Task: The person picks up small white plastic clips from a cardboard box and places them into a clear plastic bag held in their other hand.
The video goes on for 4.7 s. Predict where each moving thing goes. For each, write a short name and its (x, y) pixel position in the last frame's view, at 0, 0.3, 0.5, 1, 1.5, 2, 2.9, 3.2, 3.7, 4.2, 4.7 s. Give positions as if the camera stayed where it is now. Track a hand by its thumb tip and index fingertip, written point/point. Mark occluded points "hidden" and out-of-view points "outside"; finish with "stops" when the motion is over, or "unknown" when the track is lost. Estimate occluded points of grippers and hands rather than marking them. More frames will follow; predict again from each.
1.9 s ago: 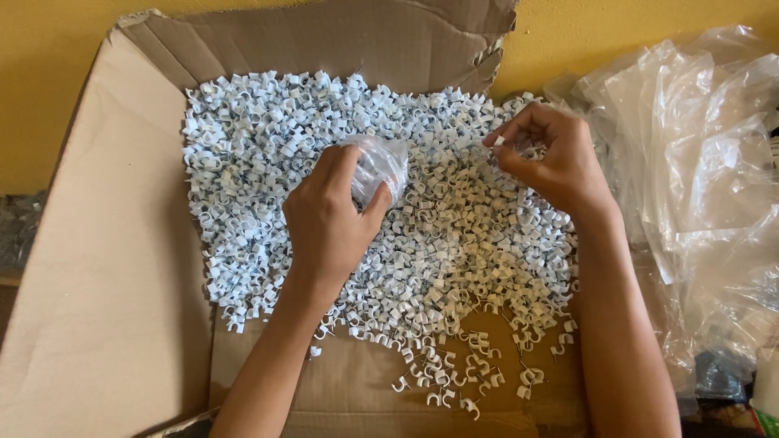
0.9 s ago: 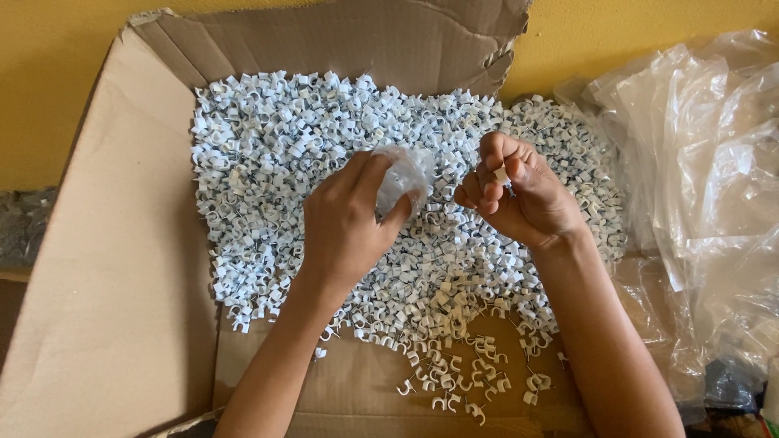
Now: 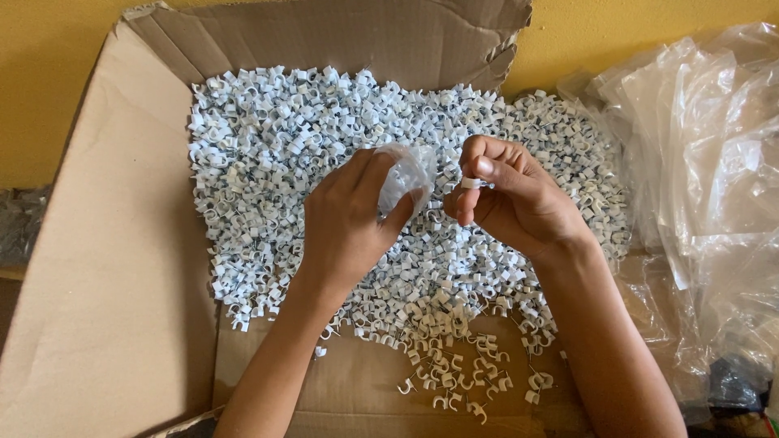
white plastic cable clip: (471, 184) (453, 184) (413, 185) hidden hidden hidden hidden hidden hidden hidden hidden
white plastic cable clip: hidden hidden hidden hidden hidden hidden hidden hidden (505, 148) (455, 159) hidden
left hand: (423, 190)/(398, 163) (423, 191)/(400, 161) (429, 198)/(408, 164) (416, 194)/(412, 163) (409, 200)/(397, 151) stops
right hand: (480, 164)/(467, 175) (458, 168)/(448, 175) (411, 192)/(416, 181) (415, 175)/(420, 187) (532, 173)/(535, 162) (519, 170)/(514, 158) (507, 166)/(519, 153) (511, 168)/(513, 159) (502, 155)/(509, 142) (464, 165)/(459, 148) (508, 149)/(512, 128)

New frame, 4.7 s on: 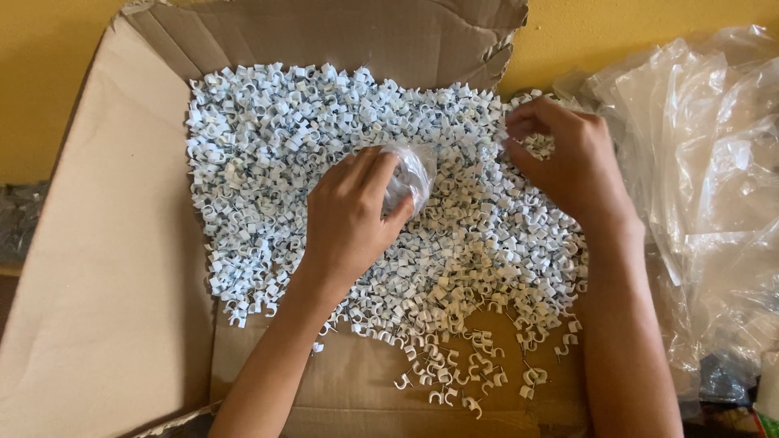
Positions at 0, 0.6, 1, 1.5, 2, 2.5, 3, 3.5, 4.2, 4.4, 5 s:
small clear plastic bag: (407, 178) (406, 177) (406, 178) (406, 178) (408, 178) (409, 178) (410, 180) (409, 179) (394, 157) (396, 165) (413, 161)
white plastic cable clip: hidden hidden hidden hidden (500, 164) (495, 203) (415, 183) hidden hidden hidden hidden
left hand: (409, 196)/(400, 157) (408, 195)/(393, 152) (408, 196)/(398, 157) (406, 195)/(397, 158) (410, 196)/(397, 155) (428, 190)/(403, 162) (423, 195)/(411, 158) (418, 197)/(407, 159) (389, 159)/(387, 137) (385, 162)/(391, 146) (404, 182)/(406, 149)
right hand: (504, 146)/(509, 125) (514, 169)/(505, 146) (508, 162)/(507, 153) (512, 168)/(511, 163) (511, 166)/(503, 185) (511, 201)/(500, 220) (422, 188)/(417, 180) (414, 180)/(410, 175) (447, 188)/(439, 135) (413, 213)/(412, 147) (436, 193)/(434, 122)

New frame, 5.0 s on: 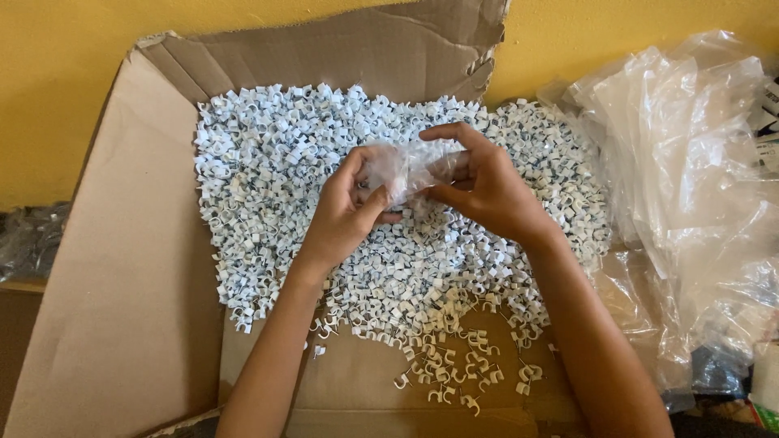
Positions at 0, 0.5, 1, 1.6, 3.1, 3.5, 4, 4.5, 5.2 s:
small clear plastic bag: (403, 172) (402, 178) (407, 180) (409, 185) (411, 190) stops
white plastic cable clip: hidden hidden hidden hidden (467, 157) (454, 172) (431, 199) (468, 155) (503, 172)
left hand: (395, 191)/(396, 160) (381, 180)/(390, 185) (395, 192)/(393, 181) (400, 196)/(395, 183) (403, 200)/(398, 187) (402, 199)/(395, 190) (419, 207)/(398, 187) (416, 209)/(396, 186) (413, 213)/(387, 193)
right hand: (426, 200)/(421, 135) (495, 168)/(492, 156) (484, 173)/(483, 167) (484, 172)/(484, 166) (466, 162)/(465, 154) (450, 177)/(451, 167) (435, 207)/(429, 192) (470, 163)/(464, 149) (505, 184)/(502, 170)

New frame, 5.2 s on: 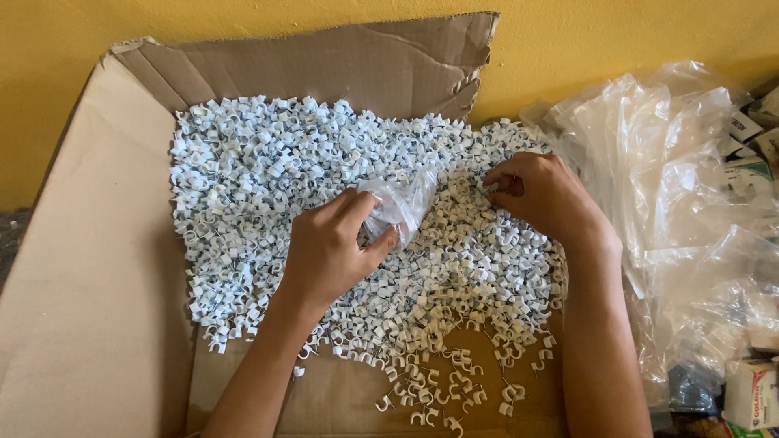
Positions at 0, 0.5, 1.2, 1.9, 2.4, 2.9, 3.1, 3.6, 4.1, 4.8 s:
right hand: (492, 200)/(489, 186) (493, 198)/(487, 192) (494, 202)/(479, 204) (482, 213)/(487, 204) (485, 211)/(486, 203) (487, 195)/(489, 183) (472, 193)/(470, 176) (476, 189)/(465, 171) (497, 198)/(497, 185) (481, 189)/(482, 168)

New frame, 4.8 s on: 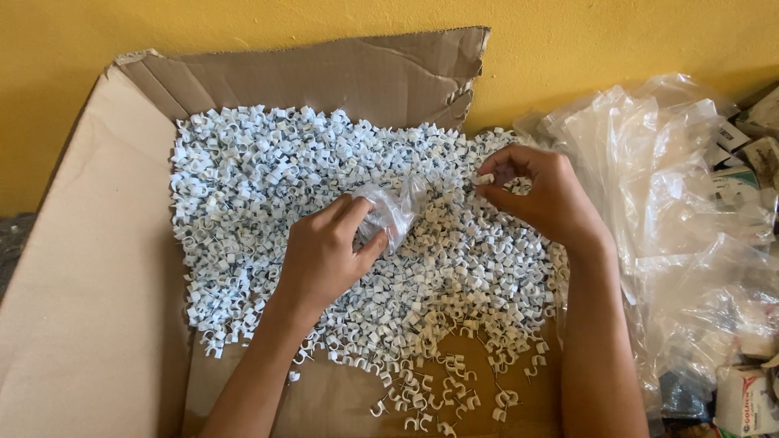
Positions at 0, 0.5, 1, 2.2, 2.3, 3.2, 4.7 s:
small clear plastic bag: (388, 212) (390, 212) (392, 215) (394, 210) (395, 210) (397, 214) (404, 206)
white plastic cable clip: (484, 179) (478, 176) (476, 193) (397, 236) (402, 242) (442, 200) hidden
right hand: (477, 195)/(478, 174) (475, 195)/(476, 172) (472, 205)/(474, 188) (400, 246)/(399, 230) (408, 258)/(405, 235) (443, 213)/(446, 199) (500, 195)/(510, 190)

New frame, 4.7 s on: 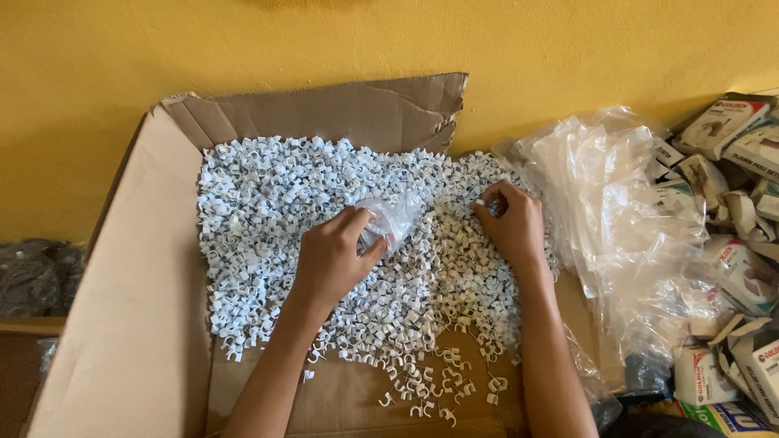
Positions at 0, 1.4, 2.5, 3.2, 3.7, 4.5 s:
white plastic cable clip: hidden (426, 239) (427, 205) hidden hidden hidden
right hand: (475, 208)/(484, 203) (427, 243)/(421, 232) (431, 214)/(428, 204) (475, 218)/(477, 212) (471, 208)/(474, 202) (476, 208)/(474, 209)

